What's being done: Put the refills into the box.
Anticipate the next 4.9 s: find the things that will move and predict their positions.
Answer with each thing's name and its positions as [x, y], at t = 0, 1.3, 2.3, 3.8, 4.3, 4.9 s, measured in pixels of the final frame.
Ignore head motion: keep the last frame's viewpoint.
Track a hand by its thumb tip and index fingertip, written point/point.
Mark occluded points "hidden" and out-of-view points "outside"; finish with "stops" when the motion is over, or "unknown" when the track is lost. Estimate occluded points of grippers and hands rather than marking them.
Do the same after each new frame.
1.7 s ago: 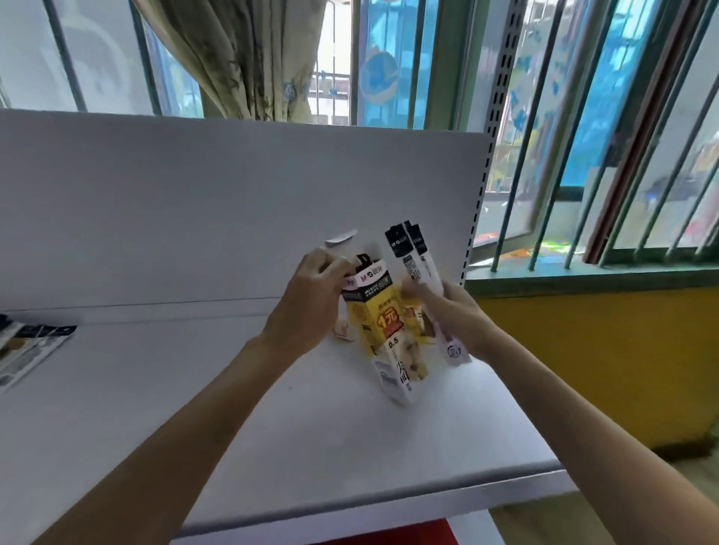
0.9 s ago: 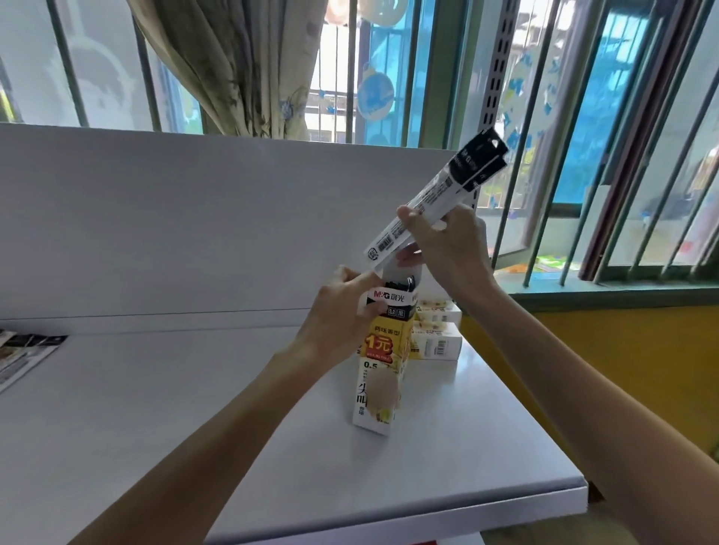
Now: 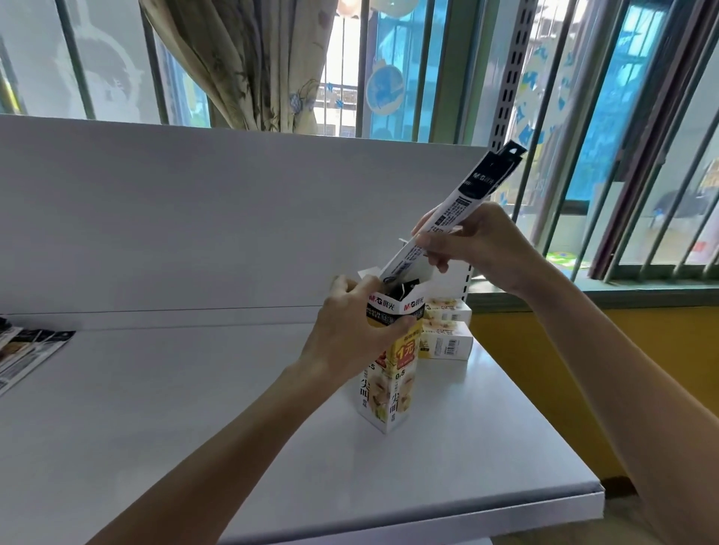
yellow and white refill box: [392, 357] [383, 354] [386, 351] [359, 341] [400, 370] [393, 353]
yellow and white refill box with red flap sticker: [440, 340] [440, 340] [440, 340] [440, 340] [404, 333] [415, 307]
bunch of packaged pen refills: [452, 214] [395, 253] [386, 272] hidden hidden hidden
left hand: [417, 311]/[394, 280] [393, 309]/[392, 285] [399, 319]/[360, 264] [348, 312]/[305, 307] [358, 379]/[360, 350] [348, 356]/[344, 341]
right hand: [421, 240]/[412, 235] [386, 255]/[383, 251] [382, 273]/[379, 272] [377, 384]/[376, 322] [402, 337]/[408, 319] [419, 317]/[423, 279]

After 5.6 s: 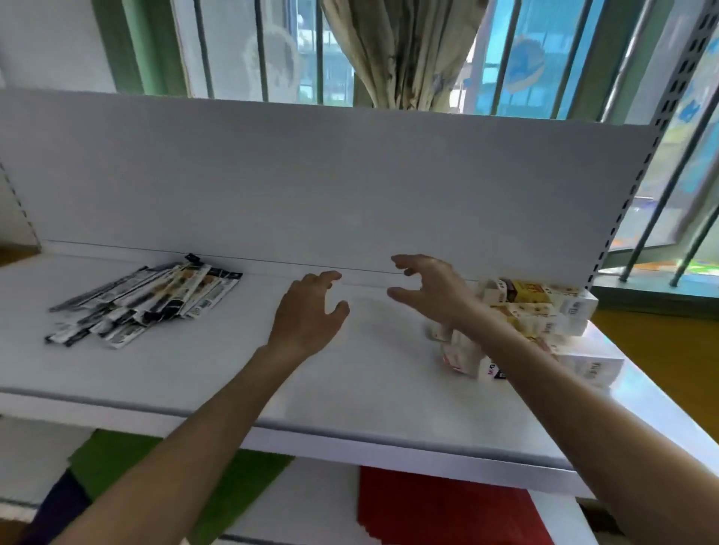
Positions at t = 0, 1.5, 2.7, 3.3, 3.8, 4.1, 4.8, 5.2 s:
yellow and white refill box with red flap sticker: [545, 362] [545, 362] [545, 362] [545, 362] [545, 362] [545, 362] [505, 326] [519, 331]
bunch of packaged pen refills: hidden [198, 266] [81, 277] [178, 244] [505, 354] [632, 386] [523, 286] [620, 284]
left hand: [345, 297]/[339, 268] [133, 278]/[141, 272] [30, 285]/[37, 279] [131, 274]/[144, 270] [414, 366]/[423, 354] [511, 419]/[509, 409] [524, 377]/[505, 348] [554, 366]/[535, 325]
right hand: [386, 286]/[391, 252] [195, 258]/[195, 262] [69, 287]/[86, 281] [175, 253]/[170, 255] [476, 337]/[486, 361] [599, 373]/[590, 392] [495, 323]/[507, 317] [579, 284]/[568, 289]

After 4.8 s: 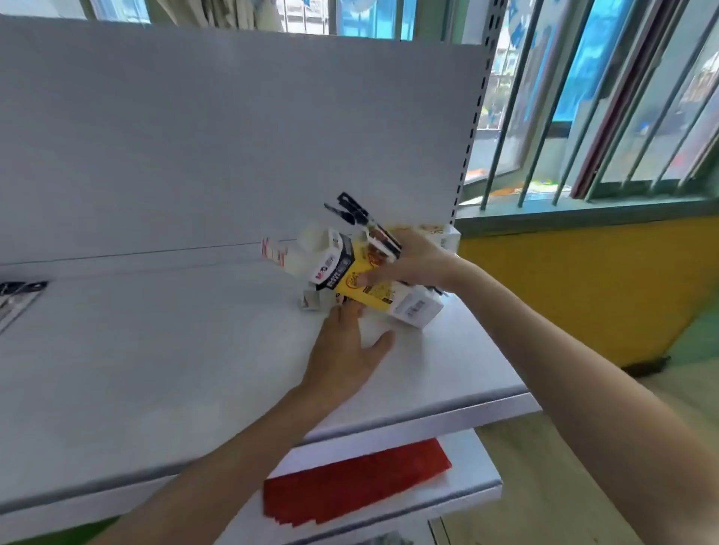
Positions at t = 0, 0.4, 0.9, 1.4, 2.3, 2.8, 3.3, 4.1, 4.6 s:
yellow and white refill box with red flap sticker: [373, 281] [381, 283] [389, 284] [394, 284] [402, 300] [410, 309] stops
bunch of packaged pen refills: [380, 236] [460, 219] [464, 103] [440, 168] hidden hidden hidden hidden hidden
left hand: [393, 331]/[374, 305] [417, 314]/[397, 275] [403, 322]/[404, 277] [412, 315]/[405, 272] [402, 349]/[394, 349] [203, 372]/[187, 337] outside outside outside
right hand: [357, 283]/[371, 272] [423, 227]/[416, 234] [420, 149]/[410, 136] [411, 119]/[406, 91] [406, 311]/[370, 273] [222, 302]/[214, 245] outside outside outside

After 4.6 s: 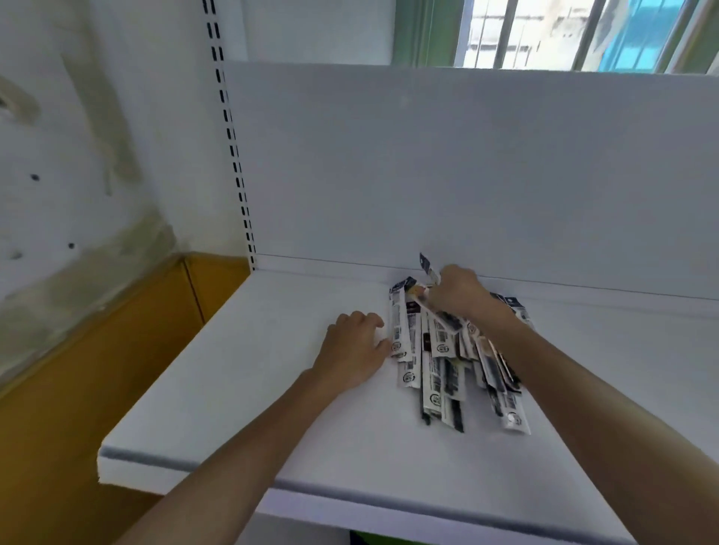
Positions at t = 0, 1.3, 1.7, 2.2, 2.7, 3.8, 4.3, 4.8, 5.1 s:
bunch of packaged pen refills: [440, 298] [386, 294] [429, 298] outside outside outside outside outside outside
left hand: [387, 333]/[380, 317] [369, 340]/[369, 334] [392, 336]/[400, 334] outside outside outside outside outside outside
right hand: [423, 288]/[438, 294] [377, 296]/[388, 297] [417, 273]/[420, 288] outside outside outside outside outside outside

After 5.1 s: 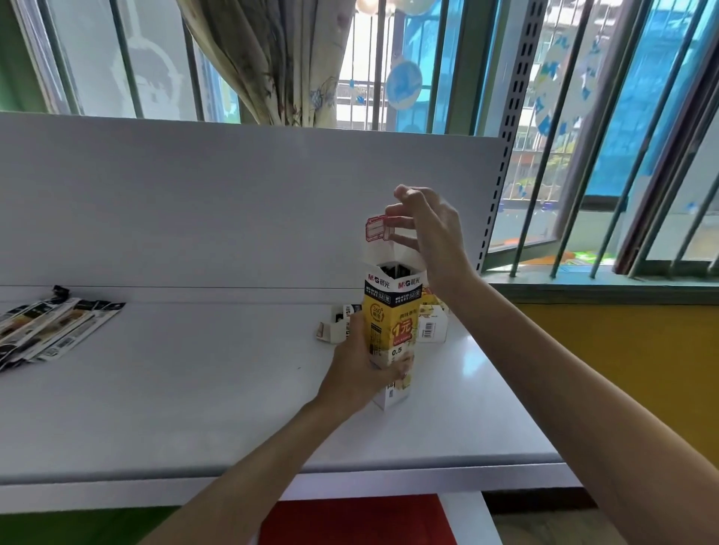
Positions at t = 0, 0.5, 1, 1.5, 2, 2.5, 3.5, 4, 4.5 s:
yellow and white refill box with red flap sticker: [391, 335] [391, 328] [396, 361] stops
left hand: [415, 357]/[384, 315] [427, 367]/[399, 350] [302, 387]/[291, 359] outside outside outside outside outside outside
right hand: [395, 192]/[392, 194] [380, 333]/[382, 297] [330, 342]/[326, 296] outside outside outside outside outside outside

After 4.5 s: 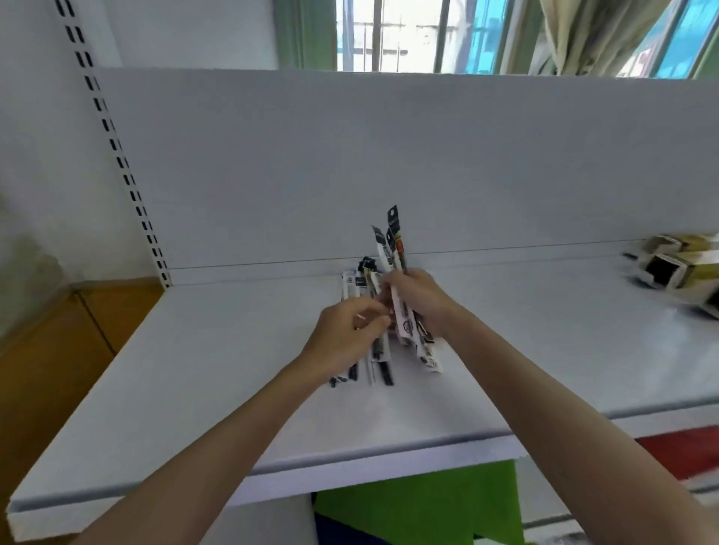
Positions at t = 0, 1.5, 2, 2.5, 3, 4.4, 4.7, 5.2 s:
yellow and white refill box with red flap sticker: [711, 301] outside [714, 263] [702, 269] [704, 278] [697, 285] stops
bunch of packaged pen refills: [404, 292] outside outside outside outside outside outside hidden
left hand: [386, 315]/[392, 311] outside outside outside outside outside outside outside
right hand: [382, 276]/[378, 291] outside outside outside outside outside outside outside

